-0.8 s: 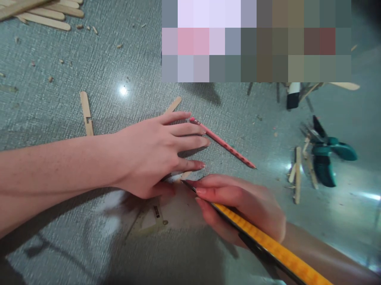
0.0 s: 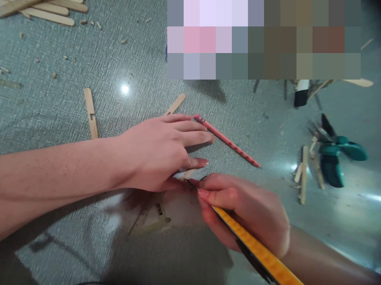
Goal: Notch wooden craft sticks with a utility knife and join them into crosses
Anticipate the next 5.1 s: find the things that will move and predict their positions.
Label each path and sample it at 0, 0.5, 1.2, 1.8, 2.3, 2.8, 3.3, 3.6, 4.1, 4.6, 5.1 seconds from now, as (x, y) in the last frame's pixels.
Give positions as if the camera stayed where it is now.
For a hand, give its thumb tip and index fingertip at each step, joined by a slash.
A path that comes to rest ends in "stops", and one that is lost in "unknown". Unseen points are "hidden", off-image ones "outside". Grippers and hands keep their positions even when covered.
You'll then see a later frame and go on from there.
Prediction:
yellow and black utility knife: (250, 245) (255, 241) (244, 247) (252, 240) (242, 243) (286, 238) (293, 240) (277, 239) (267, 240) (258, 241) (249, 243)
wooden craft stick: (186, 176) (186, 176) (186, 177) (187, 177) (187, 176) (192, 164) (190, 171) (188, 176) (188, 177) hidden hidden
left hand: (188, 184)/(204, 166) (192, 183)/(204, 166) (188, 184)/(203, 165) (186, 186)/(204, 166) (189, 183)/(204, 166) (187, 174)/(172, 170) unknown
right hand: (203, 199)/(202, 210) (203, 195)/(200, 201) (199, 200)/(196, 211) (206, 195)/(202, 202) (203, 200)/(201, 210) (219, 194)/(219, 195) (217, 194)/(219, 196) (210, 189)/(207, 194) unknown

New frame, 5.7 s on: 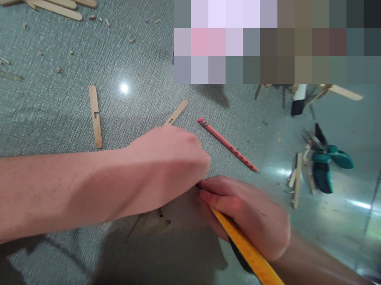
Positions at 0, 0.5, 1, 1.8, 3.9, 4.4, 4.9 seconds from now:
yellow and black utility knife: (245, 250) (266, 251) (257, 249) hidden (235, 253) hidden hidden

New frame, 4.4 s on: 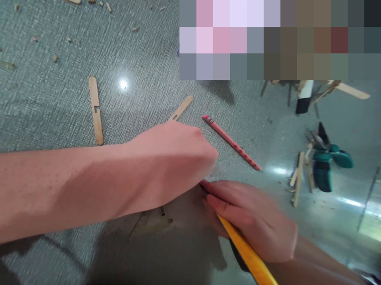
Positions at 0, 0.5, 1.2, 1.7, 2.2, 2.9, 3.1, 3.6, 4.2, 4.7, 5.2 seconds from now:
yellow and black utility knife: hidden hidden (316, 234) (377, 236) (353, 253) (349, 254) (380, 265) (336, 257) (301, 251) (291, 257) (265, 253)
wooden craft stick: hidden (200, 182) (196, 181) (191, 171) (196, 177) (195, 175) (198, 177) (190, 180) (188, 178) stops
left hand: (172, 169)/(176, 177) (174, 172)/(175, 175) (203, 172)/(179, 176) (194, 182)/(183, 175) (166, 173)/(178, 175) (173, 168)/(176, 167) (174, 169)/(177, 169) (182, 169)/(184, 176) (184, 169)/(182, 179) (184, 171)/(181, 181) (180, 168)/(178, 180)

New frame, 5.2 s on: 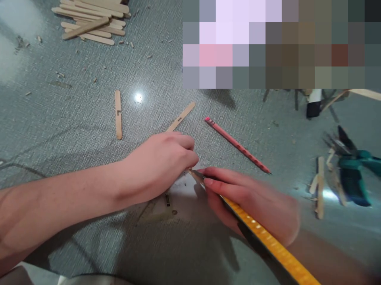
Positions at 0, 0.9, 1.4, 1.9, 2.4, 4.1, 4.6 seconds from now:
yellow and black utility knife: (262, 237) (298, 216) (294, 214) (290, 210) (286, 211) (283, 224) (286, 228)
wooden craft stick: (192, 172) (189, 178) stops
left hand: (185, 163)/(184, 174) (191, 166)/(187, 176) (192, 169)/(188, 178) (189, 166)/(186, 178) (195, 169)/(189, 179) (189, 169)/(188, 180) (196, 175)/(188, 178)
right hand: (210, 188)/(202, 182) (213, 188)/(207, 192) (215, 188)/(209, 192) (215, 189)/(210, 192) (213, 189)/(209, 193) (217, 194)/(205, 197) (212, 195)/(205, 196)

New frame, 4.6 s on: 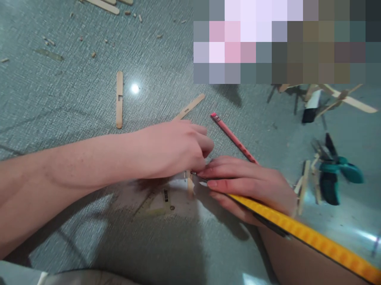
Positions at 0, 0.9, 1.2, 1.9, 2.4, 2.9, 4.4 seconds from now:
yellow and black utility knife: (292, 227) (297, 246) (287, 239) (275, 232) (268, 223) (269, 224) (273, 223)
wooden craft stick: (190, 176) (201, 162) (200, 160) (203, 160) (204, 159) stops
left hand: (197, 171)/(189, 173) (187, 182)/(188, 177) (187, 185)/(187, 180) (194, 189)/(202, 171) (196, 193)/(204, 170) (198, 193)/(207, 170) (193, 184)/(203, 168)
right hand: (213, 192)/(208, 193) (221, 184)/(219, 182) (220, 182)/(219, 180) (224, 186)/(226, 181) (223, 182)/(225, 180) (223, 181)/(226, 180) (225, 181)/(229, 179)

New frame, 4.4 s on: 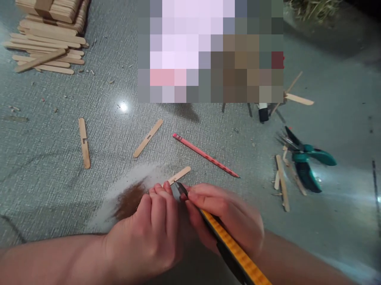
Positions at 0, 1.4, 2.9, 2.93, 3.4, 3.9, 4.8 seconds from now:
yellow and black utility knife: (227, 245) (223, 234) (215, 231) (213, 231) (225, 237) (294, 236) (273, 251)
wooden craft stick: (173, 180) (172, 179) (171, 176) (170, 177) (169, 176) (178, 182) (192, 204)
left hand: (168, 209)/(175, 190) (171, 203)/(177, 187) (170, 200)/(175, 185) (170, 199)/(175, 185) (171, 208)/(177, 190) (170, 186)/(172, 186) (175, 208)/(186, 208)
right hand: (192, 204)/(186, 205) (190, 200)/(184, 200) (184, 202)/(181, 204) (184, 202)/(181, 205) (188, 201)/(184, 205) (231, 193)/(229, 188) (209, 197)/(200, 202)

